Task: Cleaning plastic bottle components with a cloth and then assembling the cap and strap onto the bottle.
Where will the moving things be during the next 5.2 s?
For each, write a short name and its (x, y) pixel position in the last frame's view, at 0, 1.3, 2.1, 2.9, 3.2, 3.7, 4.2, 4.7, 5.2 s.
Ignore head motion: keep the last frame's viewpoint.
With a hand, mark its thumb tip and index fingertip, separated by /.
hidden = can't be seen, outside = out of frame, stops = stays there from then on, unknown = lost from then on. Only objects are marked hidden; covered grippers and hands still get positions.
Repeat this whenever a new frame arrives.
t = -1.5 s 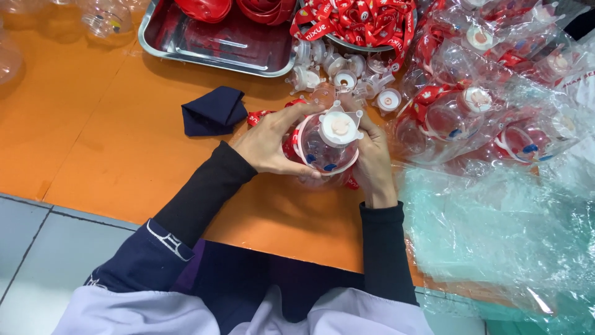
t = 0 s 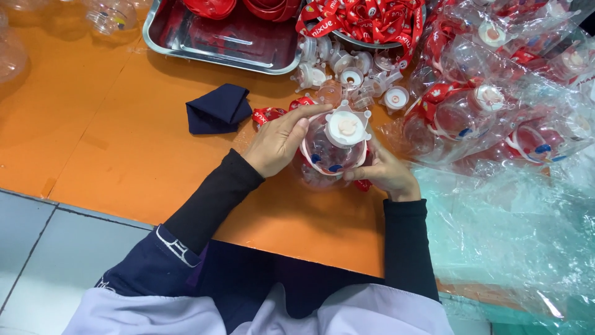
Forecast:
left hand: (307, 120)/(331, 103) (334, 179)/(334, 107) (327, 174)/(326, 117) (329, 172)/(325, 111) (327, 177)/(325, 115) (325, 178)/(325, 114) (329, 195)/(326, 109) (326, 187)/(326, 129) (330, 182)/(321, 113)
right hand: (343, 178)/(354, 115) (341, 179)/(350, 118) (340, 180)/(351, 120) (361, 156)/(340, 118) (356, 165)/(339, 134) (353, 161)/(345, 150) (368, 133)/(340, 141) (356, 136)/(342, 159) (371, 151)/(352, 143)

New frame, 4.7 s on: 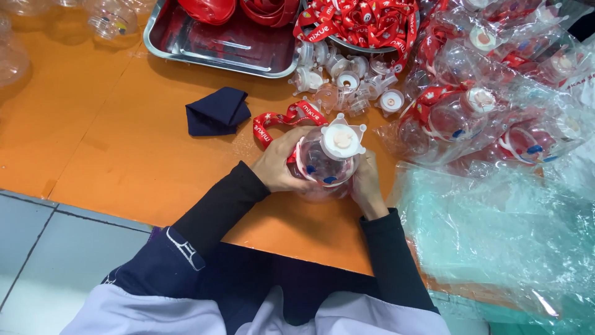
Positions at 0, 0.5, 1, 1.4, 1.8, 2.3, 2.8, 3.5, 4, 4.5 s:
red printed strap with white ring: (285, 119) (283, 119) (284, 117) (284, 119) (285, 119) (285, 119) (286, 120) (352, 193) (345, 197) (355, 191)
left hand: (322, 189)/(321, 131) (326, 183)/(316, 116) (323, 185)/(322, 119) (320, 186)/(321, 122) (321, 189)/(323, 130) (326, 201)/(316, 112) (336, 192)/(323, 125) (333, 190)/(321, 123) (335, 190)/(321, 122) (327, 189)/(321, 116)
right hand: (351, 138)/(338, 161) (366, 153)/(347, 145) (346, 182)/(348, 132) (323, 185)/(343, 152) (324, 186)/(339, 149) (361, 167)/(349, 156) (356, 164)/(348, 166) (363, 162)/(371, 183) (351, 164)/(352, 184) (371, 169)/(358, 139)

